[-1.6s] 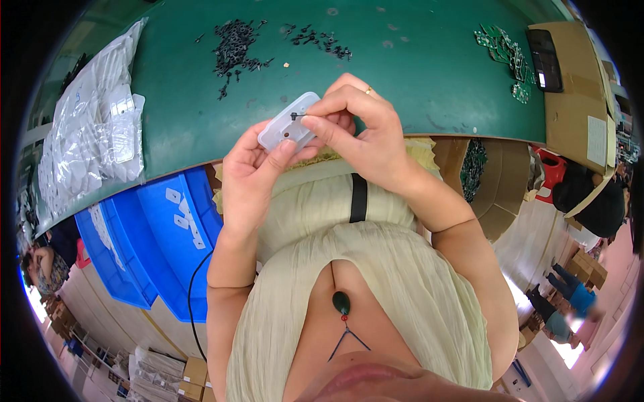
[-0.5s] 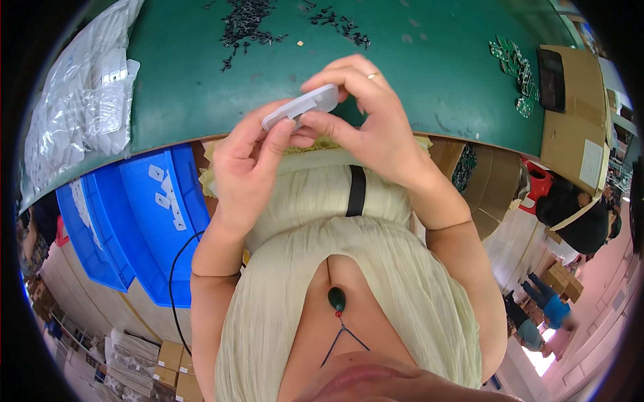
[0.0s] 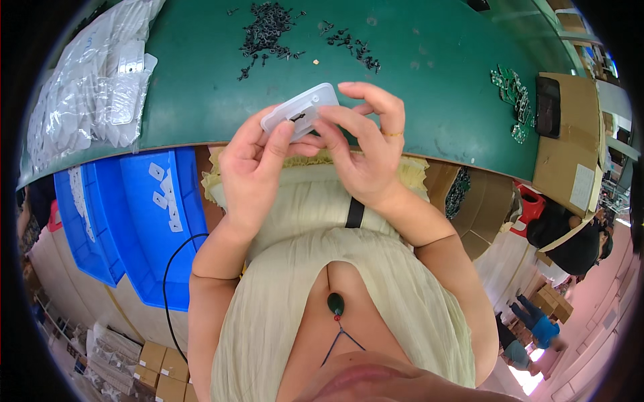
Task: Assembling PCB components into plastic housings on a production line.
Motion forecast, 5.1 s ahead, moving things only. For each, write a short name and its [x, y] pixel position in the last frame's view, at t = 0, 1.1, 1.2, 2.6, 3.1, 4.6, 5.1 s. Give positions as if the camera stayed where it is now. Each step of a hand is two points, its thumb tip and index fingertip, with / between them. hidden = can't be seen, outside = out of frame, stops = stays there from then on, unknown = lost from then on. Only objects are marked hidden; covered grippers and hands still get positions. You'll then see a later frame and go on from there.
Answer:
white plastic housing: [299, 112] [309, 119] [310, 122] hidden hidden hidden hidden
small black plastic pin: hidden hidden hidden [302, 57] [319, 64] [293, 109] [289, 112]
left hand: [289, 122]/[295, 102] [298, 129]/[301, 106] [298, 131]/[301, 107] [172, 181]/[170, 184] [120, 87]/[112, 76] [292, 117]/[295, 100] [285, 116]/[288, 108]
right hand: [321, 120]/[325, 109] [314, 125]/[323, 107] [314, 127]/[323, 110] [312, 56]/[311, 49] [329, 65]/[325, 59] [308, 109]/[323, 108] [304, 111]/[322, 102]

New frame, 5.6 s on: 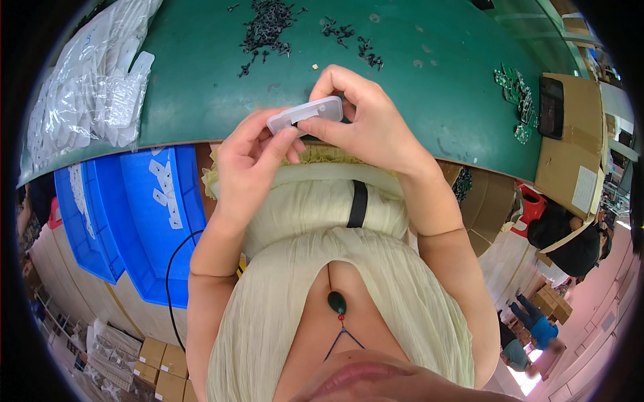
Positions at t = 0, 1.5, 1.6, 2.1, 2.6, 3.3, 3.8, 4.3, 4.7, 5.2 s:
white plastic housing: hidden hidden hidden hidden hidden [282, 93] [283, 94] [292, 105] [294, 116] [280, 102]
small black plastic pin: hidden [348, 50] [342, 53] [321, 76] [311, 78] [281, 100] [283, 105] [286, 111] [283, 121] [278, 107]
left hand: [290, 128]/[295, 112] [148, 188]/[143, 190] [123, 177]/[115, 177] [146, 45]/[132, 47] [112, 57]/[109, 58] [277, 108]/[278, 97] [277, 111]/[279, 104] [279, 115]/[285, 111] [276, 123]/[285, 117] [265, 106]/[273, 100]
right hand: [306, 123]/[321, 107] [350, 51]/[348, 44] [347, 53]/[344, 47] [328, 78]/[337, 75] [320, 85]/[325, 82] [298, 102]/[307, 101] [294, 104]/[303, 102] [299, 111]/[305, 88] [292, 120]/[302, 109] [298, 107]/[307, 81]

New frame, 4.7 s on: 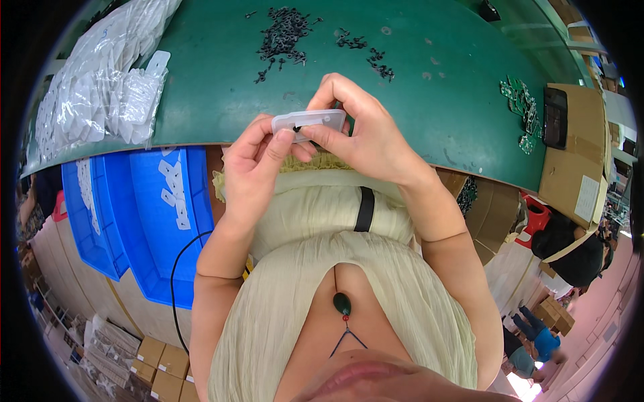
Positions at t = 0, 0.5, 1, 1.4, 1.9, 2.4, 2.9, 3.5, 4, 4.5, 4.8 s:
white plastic housing: [308, 124] [295, 110] [296, 105] [298, 105] [307, 127] [139, 151] hidden hidden hidden hidden hidden
small black plastic pin: [298, 129] [293, 115] [293, 113] [297, 116] [298, 132] hidden hidden hidden hidden hidden hidden
white plastic housing: [157, 64] [157, 64] [157, 64] [157, 64] [157, 64] [157, 64] [157, 64] [157, 64] [160, 60] [193, 52] [295, 120]
small black plastic pin: hidden hidden hidden hidden hidden hidden hidden [300, 64] [317, 66] [313, 77] [298, 98]
left hand: [291, 130]/[299, 125] [280, 113]/[287, 107] [283, 114]/[288, 108] [286, 115]/[291, 109] [294, 134]/[298, 122] [133, 160]/[131, 151] [169, 177]/[168, 177] [117, 153]/[107, 145] [160, 62]/[154, 46] [190, 50]/[185, 34] [288, 109]/[288, 91]
right hand: [307, 128]/[316, 117] [312, 116]/[322, 91] [310, 118]/[308, 108] [311, 119]/[313, 109] [311, 132]/[318, 117] [315, 68]/[313, 58] [267, 76]/[270, 70] [306, 68]/[308, 60] [324, 70]/[327, 65] [322, 79]/[322, 70] [311, 96]/[313, 80]

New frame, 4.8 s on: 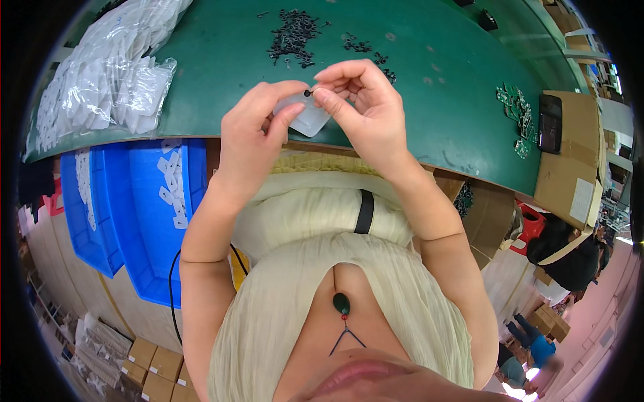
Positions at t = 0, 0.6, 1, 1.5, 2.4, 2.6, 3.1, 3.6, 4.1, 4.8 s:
white plastic housing: [304, 114] [317, 124] [316, 97] [318, 91] [311, 89] [315, 97] [247, 133] hidden hidden hidden
small black plastic pin: [308, 92] [309, 100] [316, 94] [314, 96] [307, 97] [309, 105] [235, 136] hidden hidden hidden
small black plastic pin: hidden hidden hidden hidden hidden hidden hidden hidden [319, 63] [336, 75]
left hand: [297, 104]/[298, 87] [307, 108]/[312, 93] [311, 103]/[312, 77] [309, 101]/[311, 88] [301, 100]/[302, 97] [300, 108]/[304, 104] [211, 133]/[212, 112] [154, 187]/[152, 187] [156, 184]/[147, 188] [148, 46]/[146, 39]
right hand: [320, 91]/[322, 76] [326, 98]/[332, 90] [327, 94]/[338, 89] [324, 97]/[334, 93] [321, 96]/[340, 84] [317, 104]/[335, 88] [284, 132]/[292, 115] [308, 67]/[311, 62] [330, 65]/[331, 62] [345, 72]/[354, 70]

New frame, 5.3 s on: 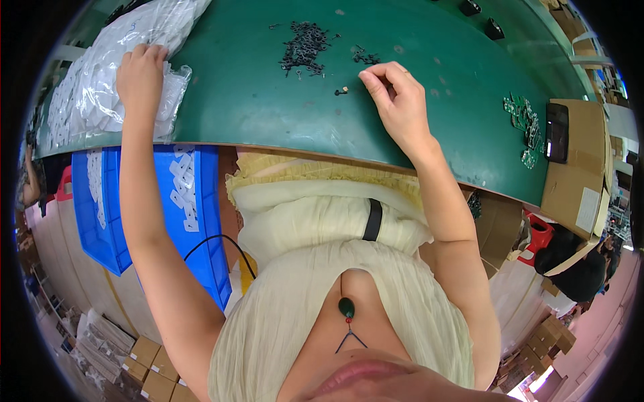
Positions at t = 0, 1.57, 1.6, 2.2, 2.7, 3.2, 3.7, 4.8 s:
white plastic housing: hidden [232, 82] [231, 82] [252, 87] [240, 95] [239, 95] [307, 87] [310, 96]
left hand: [165, 49]/[160, 49] [237, 73]/[236, 62] [237, 74]/[236, 63] [240, 92]/[232, 70] [233, 102]/[230, 89] [230, 104]/[229, 91] [306, 103]/[307, 86] [302, 108]/[301, 105]
right hand: [364, 76]/[370, 77] [298, 67]/[297, 60] [297, 68]/[296, 61] [326, 66]/[319, 60] [292, 74]/[284, 70] [298, 68]/[293, 62] [321, 97]/[324, 93] [321, 107]/[330, 101]

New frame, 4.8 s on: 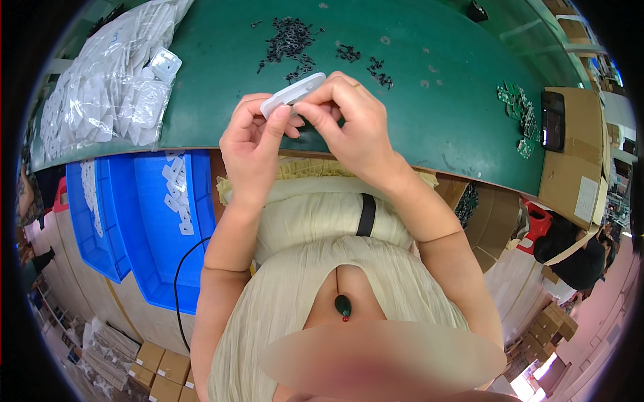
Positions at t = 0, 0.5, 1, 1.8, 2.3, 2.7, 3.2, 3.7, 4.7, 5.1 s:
white plastic housing: [293, 94] [302, 117] [177, 163] hidden hidden hidden hidden hidden hidden hidden
small black plastic pin: [291, 105] [295, 124] [169, 166] hidden hidden hidden hidden hidden hidden hidden
white plastic housing: [165, 65] [165, 65] [165, 65] [165, 65] [160, 75] [196, 69] [262, 66] [360, 98] [371, 141] [340, 111]
small black plastic pin: hidden hidden hidden hidden hidden [366, 99] [347, 76] [362, 90] [364, 144] [333, 118]
left hand: [286, 108]/[285, 104] [289, 126]/[289, 123] [159, 171]/[165, 154] [188, 181]/[190, 183] [179, 77]/[156, 74] [180, 57]/[175, 58] [248, 64]/[251, 66] [350, 93]/[354, 89] [364, 158]/[363, 144] [336, 125]/[335, 123]
right hand: [305, 106]/[314, 98] [304, 122]/[315, 107] [274, 96]/[271, 85] [283, 66]/[277, 63] [320, 81]/[325, 76] [368, 89]/[372, 86] [360, 78]/[361, 79] [364, 100]/[369, 103] [373, 148]/[386, 146] [341, 124]/[355, 125]

